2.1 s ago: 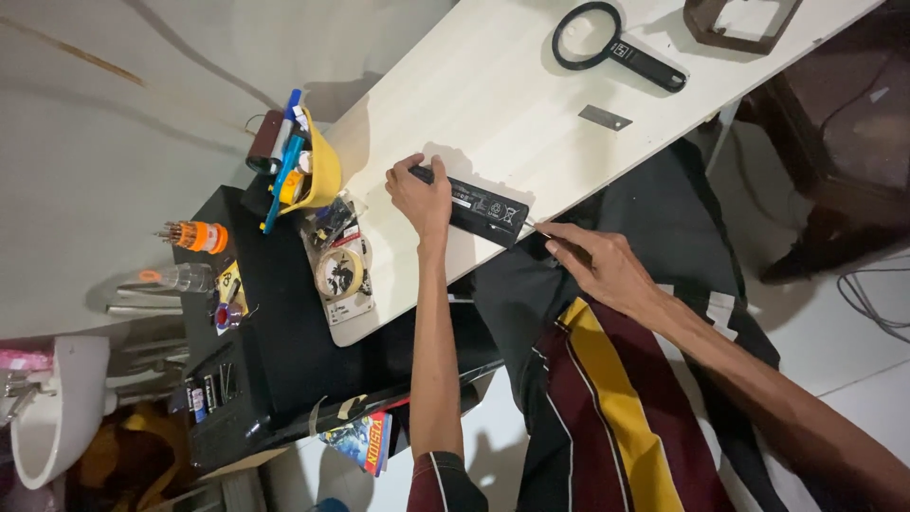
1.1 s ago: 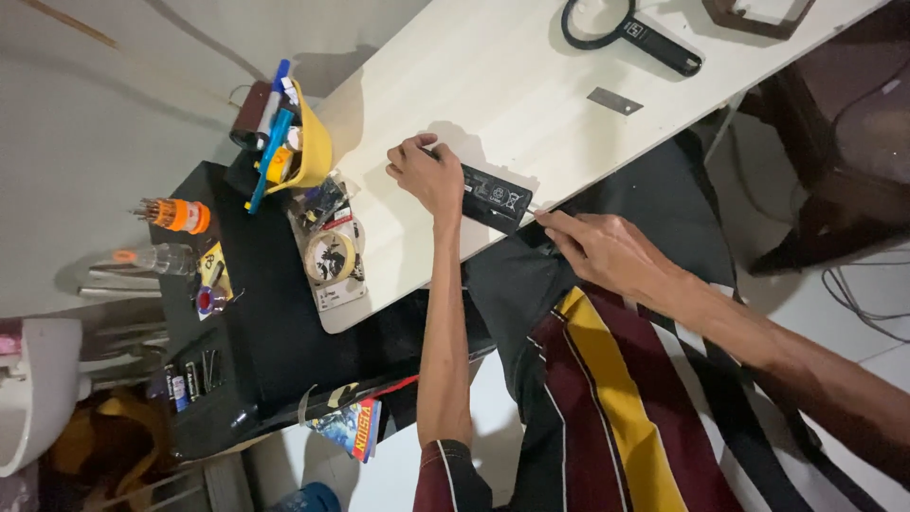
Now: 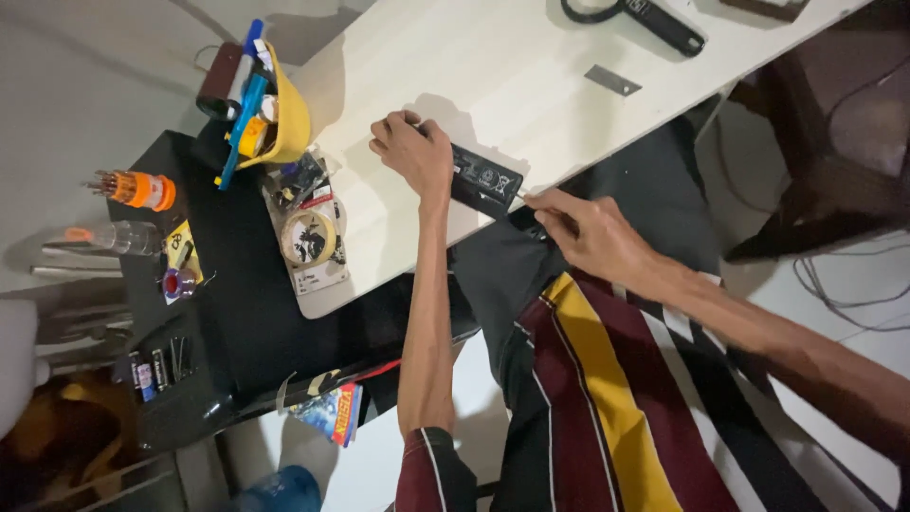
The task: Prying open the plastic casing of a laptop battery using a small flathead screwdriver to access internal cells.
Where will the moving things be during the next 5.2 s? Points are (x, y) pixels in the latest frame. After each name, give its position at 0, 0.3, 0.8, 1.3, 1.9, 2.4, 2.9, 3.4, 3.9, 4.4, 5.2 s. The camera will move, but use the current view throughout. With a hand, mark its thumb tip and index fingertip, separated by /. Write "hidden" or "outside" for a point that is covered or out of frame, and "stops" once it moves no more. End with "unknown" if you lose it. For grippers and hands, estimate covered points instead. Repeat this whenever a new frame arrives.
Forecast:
small flathead screwdriver: (545, 209) (541, 217) (549, 229) (558, 224) (556, 218) (552, 221) (551, 217) (561, 223) stops
right hand: (548, 222)/(531, 215) (540, 231)/(524, 219) (548, 230)/(531, 215) (565, 234)/(545, 213) (556, 234)/(542, 227) (555, 233)/(544, 229) (558, 231)/(539, 215) (557, 234)/(542, 222) (550, 231)/(537, 216) (562, 231)/(543, 220) (558, 237)/(543, 223)

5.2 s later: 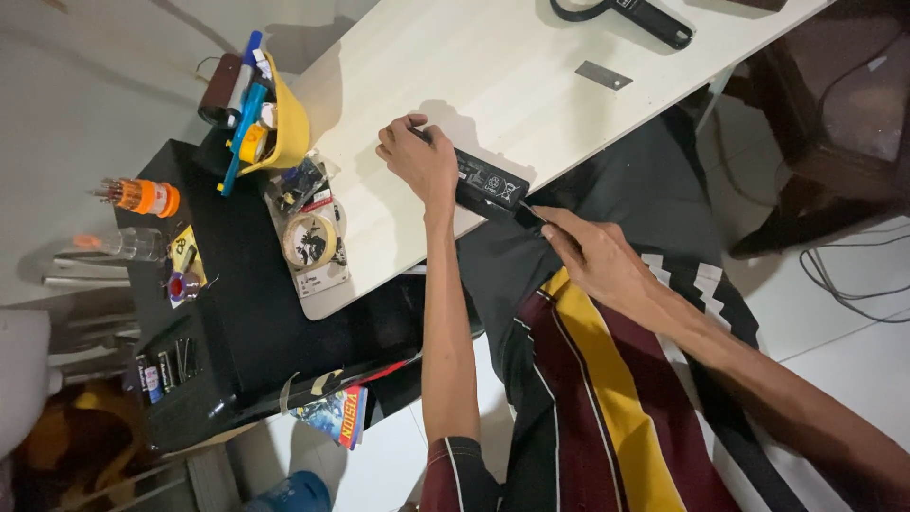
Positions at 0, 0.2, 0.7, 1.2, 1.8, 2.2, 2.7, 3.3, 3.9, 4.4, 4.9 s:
right hand: (550, 235)/(535, 222) (551, 238)/(535, 223) (547, 238)/(530, 221) (548, 225)/(528, 215) (542, 235)/(523, 209) (554, 236)/(528, 211) (545, 247)/(530, 211) (539, 238)/(523, 213) (539, 239)/(520, 215) (539, 238)/(518, 216) (549, 235)/(517, 206)

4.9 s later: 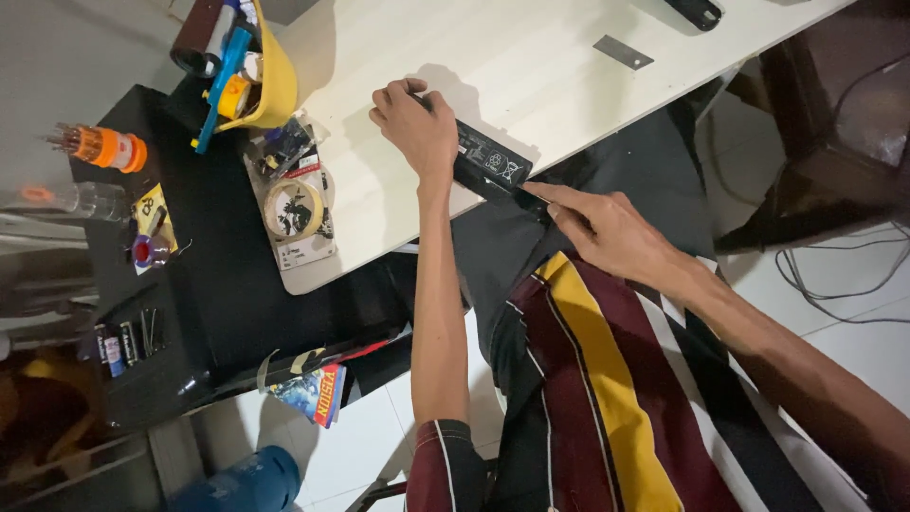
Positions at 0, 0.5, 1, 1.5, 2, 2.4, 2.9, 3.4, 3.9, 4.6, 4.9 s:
right hand: (559, 215)/(527, 182) (566, 218)/(527, 179) (557, 225)/(529, 182) (555, 221)/(526, 184) (548, 207)/(525, 193) (541, 217)/(519, 187) (550, 214)/(523, 191) (541, 218)/(520, 187) (538, 213)/(519, 187) (548, 216)/(527, 182) (555, 209)/(535, 172)

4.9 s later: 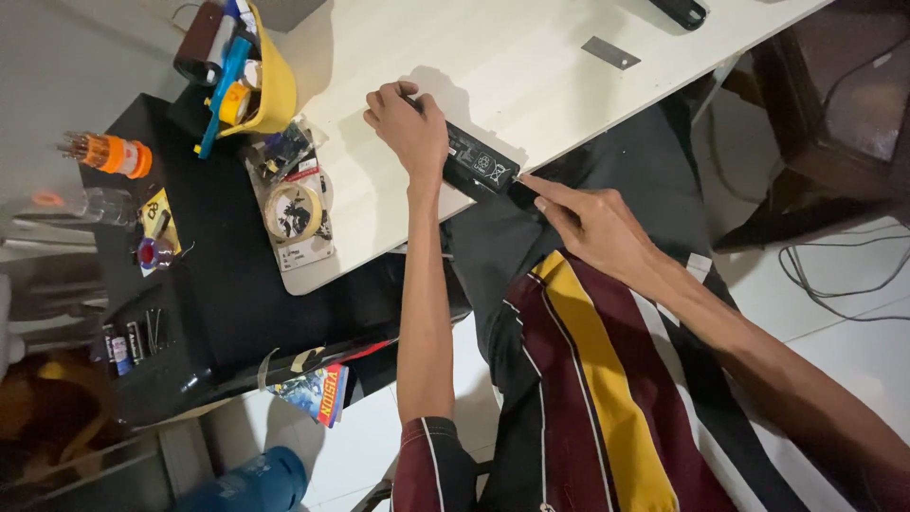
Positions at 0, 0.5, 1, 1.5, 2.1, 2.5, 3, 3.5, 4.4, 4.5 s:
black laptop battery: (461, 152) (461, 152) (460, 153) (462, 155) (474, 143) (484, 141) (479, 146) stops
left hand: (419, 101)/(414, 93) (419, 101)/(414, 95) (418, 101)/(415, 94) (419, 106)/(416, 95) (438, 89)/(412, 80) (453, 89)/(423, 65) (448, 94)/(428, 73) stops
right hand: (545, 209)/(525, 173) (543, 209)/(526, 172) (538, 210)/(521, 176) (548, 218)/(520, 183) (551, 217)/(539, 192) (554, 200)/(538, 181) (545, 205)/(529, 186) stops

